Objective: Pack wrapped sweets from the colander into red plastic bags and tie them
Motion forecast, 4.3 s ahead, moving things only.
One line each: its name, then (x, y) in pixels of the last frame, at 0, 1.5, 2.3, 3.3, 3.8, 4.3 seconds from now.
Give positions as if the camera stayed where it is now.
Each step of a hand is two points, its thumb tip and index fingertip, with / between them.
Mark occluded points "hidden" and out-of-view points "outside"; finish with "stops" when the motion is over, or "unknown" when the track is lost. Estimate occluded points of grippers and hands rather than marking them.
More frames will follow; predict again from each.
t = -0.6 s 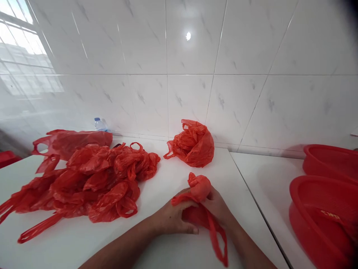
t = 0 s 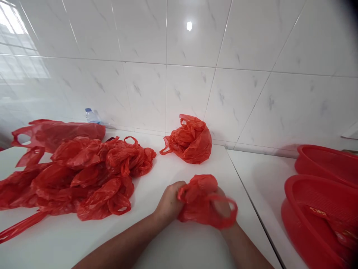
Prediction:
red plastic bag: (202, 202) (187, 180) (183, 181) (188, 182) (188, 201) (193, 200)
left hand: (188, 193)/(187, 197) (166, 173)/(164, 177) (169, 184)/(171, 167) (157, 162)/(151, 153) (192, 195)/(194, 191) (183, 202)/(188, 195)
right hand: (201, 188)/(202, 191) (219, 196)/(212, 195) (232, 190)/(220, 184) (196, 199)/(188, 193) (206, 194)/(199, 191) (208, 193)/(207, 185)

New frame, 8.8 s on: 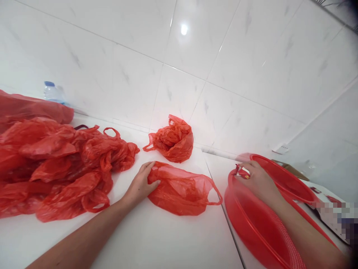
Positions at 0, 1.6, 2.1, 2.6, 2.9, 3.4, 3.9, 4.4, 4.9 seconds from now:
red plastic bag: (179, 191) (179, 192) (177, 192) (187, 175) (186, 192) (185, 191) (178, 190) (173, 205) (174, 213)
bunch of red wrapped sweets: (243, 173) (174, 184) (174, 184) (182, 178) (183, 188) (181, 191) hidden hidden hidden
left hand: (157, 179)/(156, 161) (158, 180)/(152, 165) (156, 169)/(151, 163) (160, 140)/(158, 138) (152, 145)/(149, 133) (170, 195)/(165, 159) (161, 167)/(163, 165) (167, 175)/(164, 174) (174, 192)/(175, 176)

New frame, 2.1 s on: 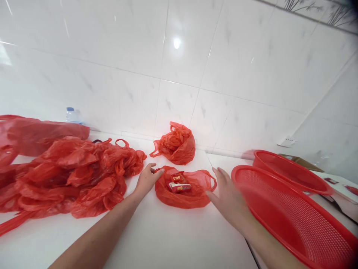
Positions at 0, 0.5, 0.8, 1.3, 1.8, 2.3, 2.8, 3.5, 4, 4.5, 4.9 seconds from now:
red plastic bag: (183, 190) (189, 172) (188, 184) (190, 187) (184, 185) (180, 197) (181, 205) (181, 205) (179, 207) (182, 208) (183, 208)
bunch of red wrapped sweets: (180, 183) (185, 175) (186, 182) (187, 188) hidden hidden hidden hidden hidden hidden hidden
left hand: (163, 170)/(158, 166) (163, 144)/(161, 142) (157, 147)/(153, 138) (176, 190)/(169, 161) (166, 167)/(169, 166) (172, 174)/(170, 173) (180, 188)/(179, 174) (179, 184)/(178, 186) (180, 182)/(177, 184) (178, 191)/(177, 186) (182, 191)/(179, 189)
right hand: (211, 188)/(214, 170) (224, 158)/(221, 160) (228, 171)/(228, 162) (204, 178)/(208, 164) (211, 168)/(211, 173) (184, 183)/(183, 175) (183, 182)/(184, 182) (190, 177)/(182, 179) (181, 188)/(187, 189) (181, 189)/(179, 186) (189, 185)/(184, 178)

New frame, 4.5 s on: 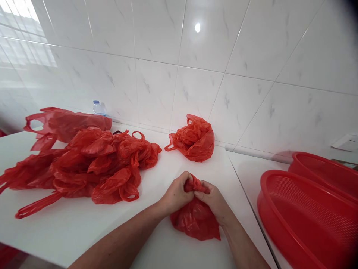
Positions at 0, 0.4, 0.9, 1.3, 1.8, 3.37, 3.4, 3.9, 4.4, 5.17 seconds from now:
red plastic bag: (196, 214) (197, 214) (202, 200) (202, 202) (190, 205) (108, 144) stops
left hand: (192, 192)/(191, 187) (196, 193)/(194, 190) (168, 194)/(166, 197) (184, 208)/(175, 174) (176, 193)/(182, 194) (191, 135)/(190, 126) (191, 136)/(191, 128) (187, 157)/(188, 158) (188, 165)/(191, 163) (195, 149)/(194, 152)
right hand: (196, 191)/(194, 187) (205, 187)/(200, 177) (223, 183)/(226, 180) (212, 179)/(209, 177) (202, 183)/(198, 181) (199, 186)/(196, 186) (199, 186)/(196, 186) (199, 181)/(198, 177) (191, 168)/(192, 157) (188, 172)/(190, 159)

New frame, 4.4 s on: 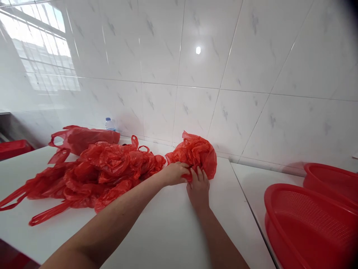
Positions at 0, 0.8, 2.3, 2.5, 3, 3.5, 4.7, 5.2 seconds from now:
red plastic bag: (183, 170) (188, 168) (204, 187) (204, 187) (203, 217) (204, 213) (194, 205) (200, 214)
left hand: (188, 178)/(190, 175) (195, 161)/(193, 165) (173, 201)/(183, 198) (174, 200)/(186, 194) (165, 184)/(169, 190) (191, 212)/(197, 198) (193, 216)/(195, 223) unknown
right hand: (191, 181)/(192, 169) (189, 185)/(191, 172) (232, 193)/(231, 192) (234, 194)/(244, 188) (227, 192)/(227, 195) (230, 191)/(229, 190) unknown

